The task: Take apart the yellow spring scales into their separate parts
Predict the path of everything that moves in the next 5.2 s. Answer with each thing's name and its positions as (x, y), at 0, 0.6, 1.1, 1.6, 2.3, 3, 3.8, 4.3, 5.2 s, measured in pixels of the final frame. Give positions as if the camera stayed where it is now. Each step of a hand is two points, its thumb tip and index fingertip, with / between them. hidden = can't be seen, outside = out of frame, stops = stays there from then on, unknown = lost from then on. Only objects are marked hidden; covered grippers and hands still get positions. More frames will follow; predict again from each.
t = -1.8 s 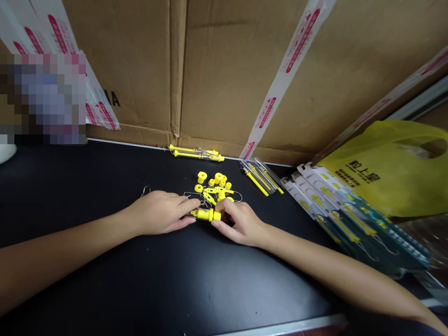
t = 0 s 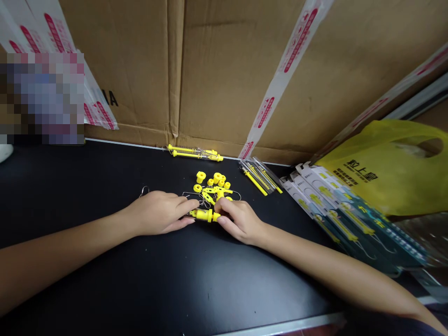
yellow spring scale with clear tube and hook: (192, 213) (191, 213) (191, 213) (192, 213) (192, 213) (192, 214) (192, 214) (192, 214) (190, 204)
yellow tube end cap: (205, 215) (206, 215) (206, 215) (205, 215) (205, 215) (205, 215) (206, 215) (206, 215) (203, 206)

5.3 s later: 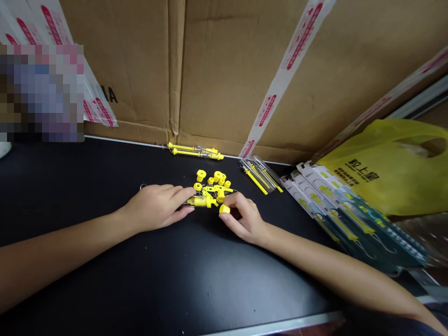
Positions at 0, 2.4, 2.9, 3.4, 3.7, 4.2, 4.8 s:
yellow spring scale with clear tube and hook: (190, 201) (194, 213) (193, 212) (192, 210) (193, 209) (192, 210) (189, 204)
yellow tube end cap: (203, 201) (209, 215) (206, 213) (205, 212) (206, 212) (206, 212) (210, 206)
left hand: (189, 207)/(192, 195) (193, 216)/(195, 204) (193, 217)/(194, 205) (192, 216)/(196, 205) (192, 215)/(196, 205) (192, 215)/(195, 205) (191, 211)/(199, 195)

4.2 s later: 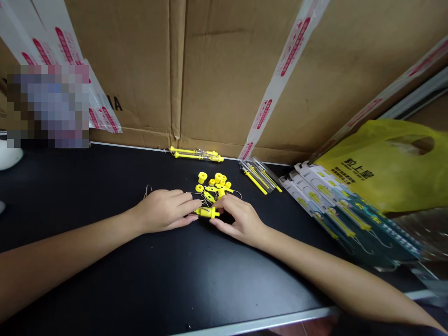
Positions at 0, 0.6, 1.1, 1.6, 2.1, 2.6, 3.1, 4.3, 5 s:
yellow spring scale with clear tube and hook: (195, 211) (192, 205) (195, 208) (196, 206) (195, 207) (185, 214) (184, 216) (184, 224) (185, 228)
yellow tube end cap: (209, 213) (212, 207) (213, 210) (213, 206) (212, 206) (208, 216) (209, 218) (208, 236) (209, 243)
bent wire handle loop: (199, 210) (199, 207) (199, 213) (202, 215) (210, 218) (207, 223) (207, 226) hidden hidden
left hand: (195, 216)/(197, 206) (194, 211)/(202, 197) (187, 204)/(204, 200) (192, 207)/(203, 198) (191, 208)/(202, 201) (200, 220)/(203, 206) (200, 222)/(202, 208) (203, 241)/(202, 226) (207, 249)/(200, 232)
right hand: (212, 222)/(214, 213) (216, 214)/(213, 206) (218, 216)/(214, 210) (219, 216)/(219, 203) (210, 227)/(206, 226) (210, 235)/(210, 234) (208, 233)/(216, 238) (214, 230)/(219, 237) (212, 234)/(222, 238)

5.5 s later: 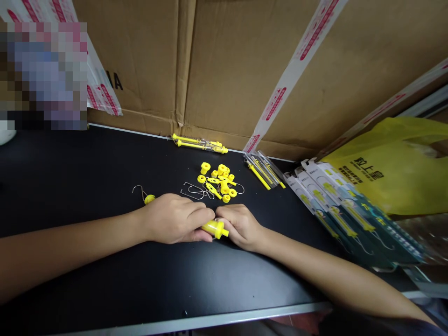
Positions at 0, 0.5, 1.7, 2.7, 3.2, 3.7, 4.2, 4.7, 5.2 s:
yellow spring scale with clear tube and hook: (188, 217) (185, 218) (183, 210) (186, 218) (186, 214) (184, 205) (182, 215) (184, 220) (186, 221)
yellow tube end cap: (215, 229) (216, 227) (216, 216) (221, 222) (220, 216) (215, 202) (216, 222) (218, 233) (219, 236)
bent wire handle loop: (216, 220) (219, 217) (220, 226) (223, 233) (224, 226) (218, 213) (225, 220) (229, 234) (229, 237)
left hand: (213, 239)/(203, 221) (215, 238)/(203, 221) (213, 224)/(209, 209) (212, 226)/(211, 216) (208, 218)/(210, 209) (207, 208)/(204, 201) (207, 227)/(204, 217) (214, 235)/(206, 225) (214, 240)/(208, 226)
right hand: (217, 222)/(228, 229) (215, 216)/(228, 230) (217, 207)/(228, 224) (222, 212)/(219, 216) (222, 208)/(218, 208) (220, 214)/(219, 212) (233, 211)/(230, 206) (215, 215)/(228, 227) (216, 216)/(229, 231)

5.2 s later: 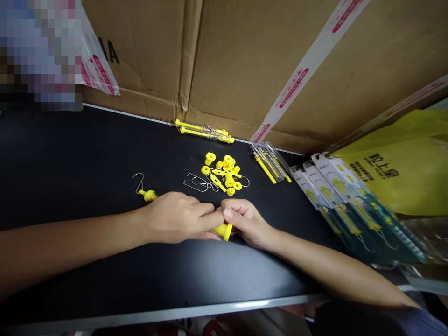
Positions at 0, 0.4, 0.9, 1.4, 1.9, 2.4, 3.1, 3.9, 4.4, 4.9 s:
yellow spring scale with clear tube and hook: (189, 215) (189, 217) (189, 220) (188, 217) (193, 196) (192, 196) (196, 196) (196, 203) (184, 209) (185, 198)
yellow tube end cap: (223, 231) (222, 235) (222, 238) (219, 236) (222, 196) (226, 190) (229, 190) (228, 200) (220, 212) (224, 211)
bent wire handle loop: (234, 233) (235, 237) (234, 224) (233, 211) (232, 200) (226, 201) (224, 204) (228, 218) (228, 223) hidden
left hand: (218, 235)/(212, 220) (219, 237)/(210, 224) (221, 248)/(209, 230) (219, 241)/(204, 224) (215, 204)/(206, 199) (215, 197)/(213, 190) (216, 198)/(212, 195) (224, 207)/(208, 212) (216, 222)/(206, 208) (216, 213)/(211, 203)
right hand: (222, 211)/(233, 226) (221, 215)/(233, 227) (221, 225)/(234, 232) (222, 217)/(232, 227) (230, 205)/(235, 195) (229, 207)/(223, 211) (227, 209)/(234, 220) (226, 203)/(227, 202) (221, 202)/(219, 212) (226, 193)/(227, 207)

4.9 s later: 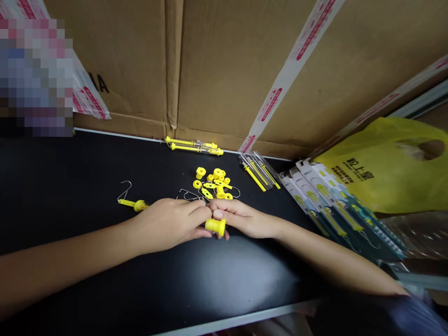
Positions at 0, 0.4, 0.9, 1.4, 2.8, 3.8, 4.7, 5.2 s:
yellow spring scale with clear tube and hook: (178, 217) (174, 217) (178, 224) (183, 220) (167, 218) (167, 214) (157, 209) (157, 210)
yellow tube end cap: (216, 227) (212, 229) (213, 243) (220, 235) (210, 238) (210, 224) (225, 219) (221, 221)
bent wire handle loop: hidden hidden hidden (213, 220) (183, 194) hidden hidden hidden
left hand: (208, 229)/(203, 219) (207, 232)/(197, 222) (213, 242)/(199, 232) (220, 241)/(205, 224) (202, 238)/(194, 229) (201, 226)/(194, 219) (198, 217)/(193, 211) (198, 219)/(198, 209)
right hand: (215, 212)/(218, 224) (205, 215)/(221, 221) (207, 214)/(214, 237) (211, 206)/(212, 230) (184, 192)/(187, 196) (211, 233)/(212, 220) (224, 223)/(224, 218) (223, 226)/(222, 219)

